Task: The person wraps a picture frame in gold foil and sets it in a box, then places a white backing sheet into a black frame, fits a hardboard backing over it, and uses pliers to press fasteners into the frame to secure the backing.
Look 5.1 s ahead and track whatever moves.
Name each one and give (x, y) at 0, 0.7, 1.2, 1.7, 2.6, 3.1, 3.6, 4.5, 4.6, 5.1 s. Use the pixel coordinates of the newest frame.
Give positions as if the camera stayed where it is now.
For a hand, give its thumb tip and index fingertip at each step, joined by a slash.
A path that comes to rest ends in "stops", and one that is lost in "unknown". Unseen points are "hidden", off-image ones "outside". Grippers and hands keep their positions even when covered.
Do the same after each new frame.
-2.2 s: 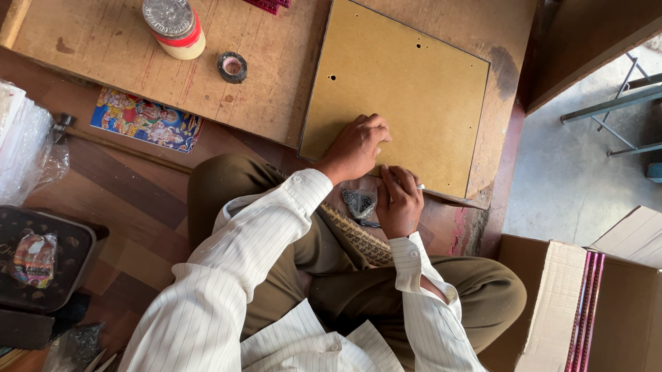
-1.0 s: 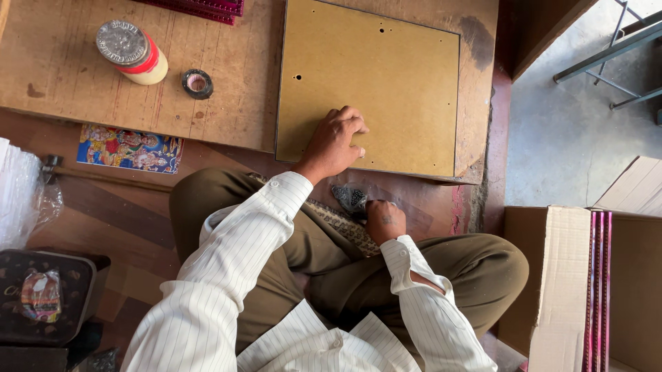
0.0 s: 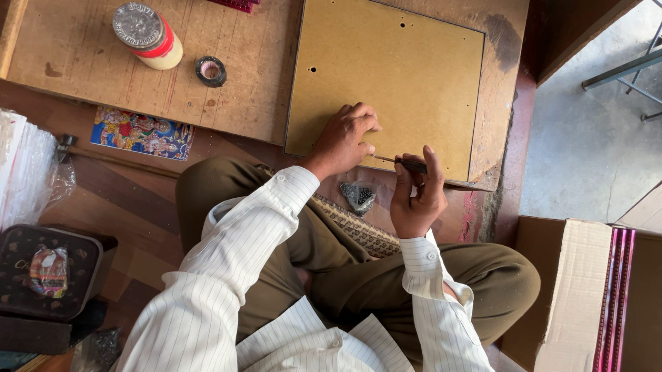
black-handled screwdriver: (408, 163) (408, 159) (405, 156) (408, 146) stops
right hand: (403, 167)/(428, 148) (399, 160)/(421, 151) (401, 159)/(423, 139) (400, 145)/(422, 131) (398, 143)/(431, 114) (399, 144)/(419, 138) (403, 147)/(416, 124) (394, 148)/(418, 116) (399, 144)/(415, 117) (395, 141)/(414, 136)

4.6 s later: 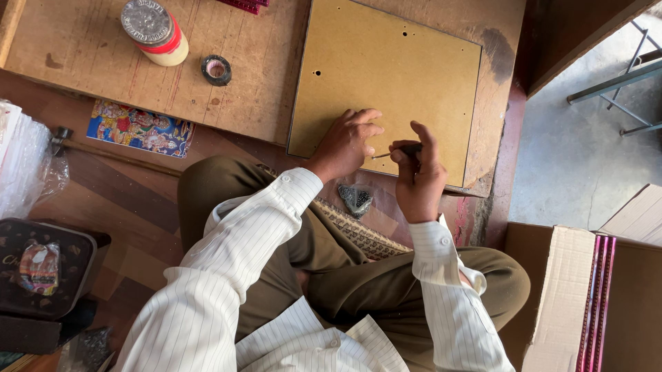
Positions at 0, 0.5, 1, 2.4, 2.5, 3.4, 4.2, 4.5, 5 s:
left hand: (370, 150)/(379, 131) (370, 150)/(379, 131) (368, 149)/(379, 131) (315, 105)/(297, 103) (315, 105)/(296, 102) (314, 104)/(295, 99) stops
right hand: (399, 150)/(415, 124) (395, 147)/(413, 142) (404, 150)/(423, 121) (399, 146)/(413, 129) (399, 147)/(413, 136) (399, 153)/(413, 148) (397, 148)/(410, 144) (396, 151)/(420, 119) (400, 144)/(419, 124)

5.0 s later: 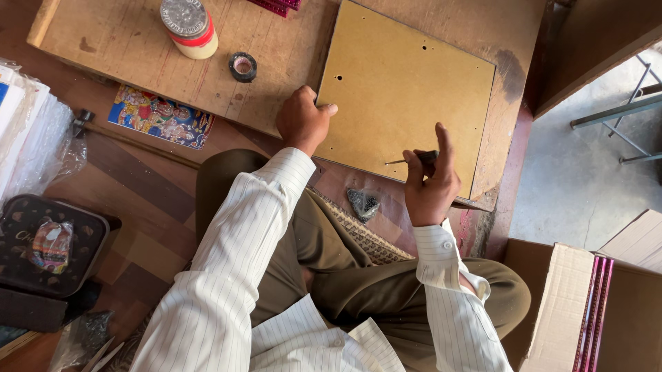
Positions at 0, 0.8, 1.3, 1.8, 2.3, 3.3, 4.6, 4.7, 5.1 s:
picture frame with tan hardboard backing: (404, 102) (404, 102) (404, 102) (403, 102) (412, 101) (410, 103) (420, 99) stops
black-handled screwdriver: (417, 158) (418, 163) (416, 161) (418, 161) (390, 206) (371, 204) (383, 167) (379, 164) (393, 164)
left hand: (333, 106)/(314, 99) (334, 106)/(315, 99) (334, 104)/(315, 98) (336, 105)/(315, 97) (344, 109)/(325, 104) (343, 120)/(323, 118) (360, 135)/(338, 111) stops
right hand: (413, 152)/(434, 134) (412, 154)/(425, 156) (412, 158)/(420, 150) (412, 155)/(420, 156) (387, 205)/(384, 200) (369, 206)/(370, 201) (369, 161)/(370, 156) (366, 160)/(366, 154) (374, 161)/(376, 153)

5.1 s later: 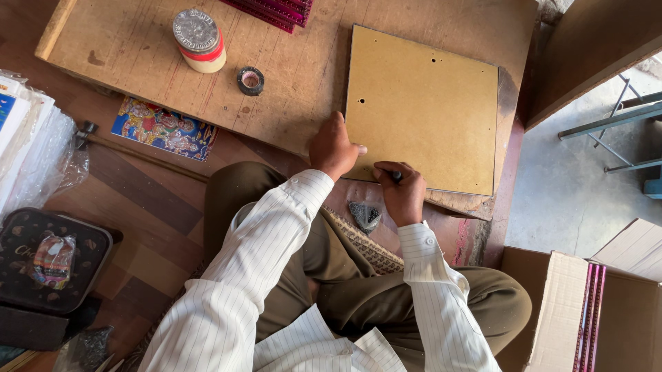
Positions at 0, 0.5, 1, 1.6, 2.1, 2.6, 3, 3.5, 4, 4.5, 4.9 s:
black-handled screwdriver: (395, 176) (389, 172) (382, 174) (385, 177) (386, 175) (384, 167) (388, 160) (386, 157) (419, 178) (401, 169) (396, 159)
left hand: (363, 147)/(340, 120) (364, 148)/(341, 124) (363, 147)/(341, 124) (364, 147)/(342, 123) (364, 147)/(342, 123) (364, 147)/(342, 124) (346, 149)/(341, 120) (344, 153)/(340, 123) (357, 162)/(339, 125) stops
right hand: (377, 172)/(378, 165) (371, 170)/(373, 164) (369, 170)/(369, 164) (371, 172)/(370, 166) (372, 172)/(370, 165) (369, 169)/(371, 164) (367, 167)/(371, 162) (367, 165)/(371, 160) (419, 161)/(431, 142) (397, 159)/(417, 135) (392, 158)/(412, 131)

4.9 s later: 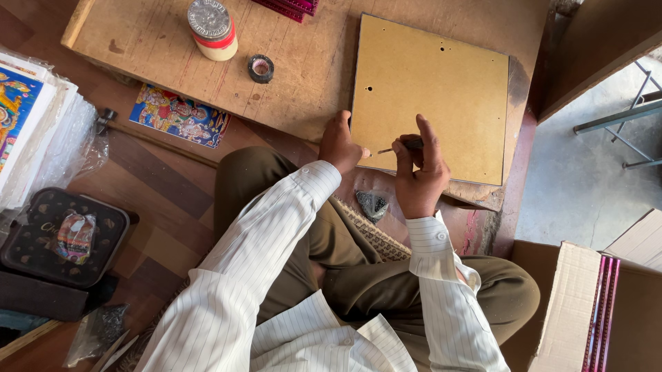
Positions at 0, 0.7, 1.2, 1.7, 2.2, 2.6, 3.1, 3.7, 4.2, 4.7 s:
left hand: (368, 152)/(347, 113) (368, 152)/(348, 114) (369, 152)/(348, 115) (367, 151)/(348, 113) (369, 153)/(349, 115) (368, 152)/(349, 116) (368, 134)/(371, 116) (384, 151)/(382, 147) (389, 152)/(386, 144) (387, 154)/(378, 150)
right hand: (399, 145)/(419, 117) (392, 145)/(411, 119) (392, 145)/(407, 118) (399, 144)/(419, 116) (390, 136)/(401, 114) (397, 140)/(404, 117) (388, 132)/(403, 131) (397, 129)/(405, 123) (393, 133)/(401, 128) (395, 128)/(406, 124)

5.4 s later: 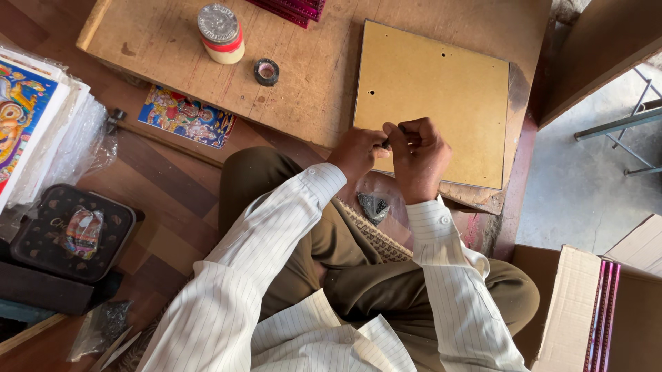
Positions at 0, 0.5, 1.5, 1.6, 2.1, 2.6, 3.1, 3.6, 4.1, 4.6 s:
picture frame with tan hardboard backing: (431, 106) (431, 106) (431, 106) (431, 106) (431, 106) (431, 108) (416, 96) (409, 94) stops
black-handled screwdriver: (401, 138) (406, 140) (412, 142) (413, 142) (410, 140) (513, 190) (458, 190) (459, 191) (472, 187) (463, 189)
left hand: (388, 151)/(388, 145) (397, 154)/(392, 145) (397, 154)/(398, 145) (397, 155)/(398, 147) (396, 152)/(400, 146) (362, 151)/(346, 118) (359, 114)/(360, 105) (366, 209)/(368, 209) stops
right hand: (390, 127)/(398, 130) (392, 130)/(404, 136) (395, 135)/(403, 136) (394, 134)/(403, 137) (396, 139)/(406, 136) (499, 178)/(509, 180) (436, 185)/(443, 195) (442, 182)/(447, 185) (456, 175)/(459, 179) (448, 180)/(450, 183)

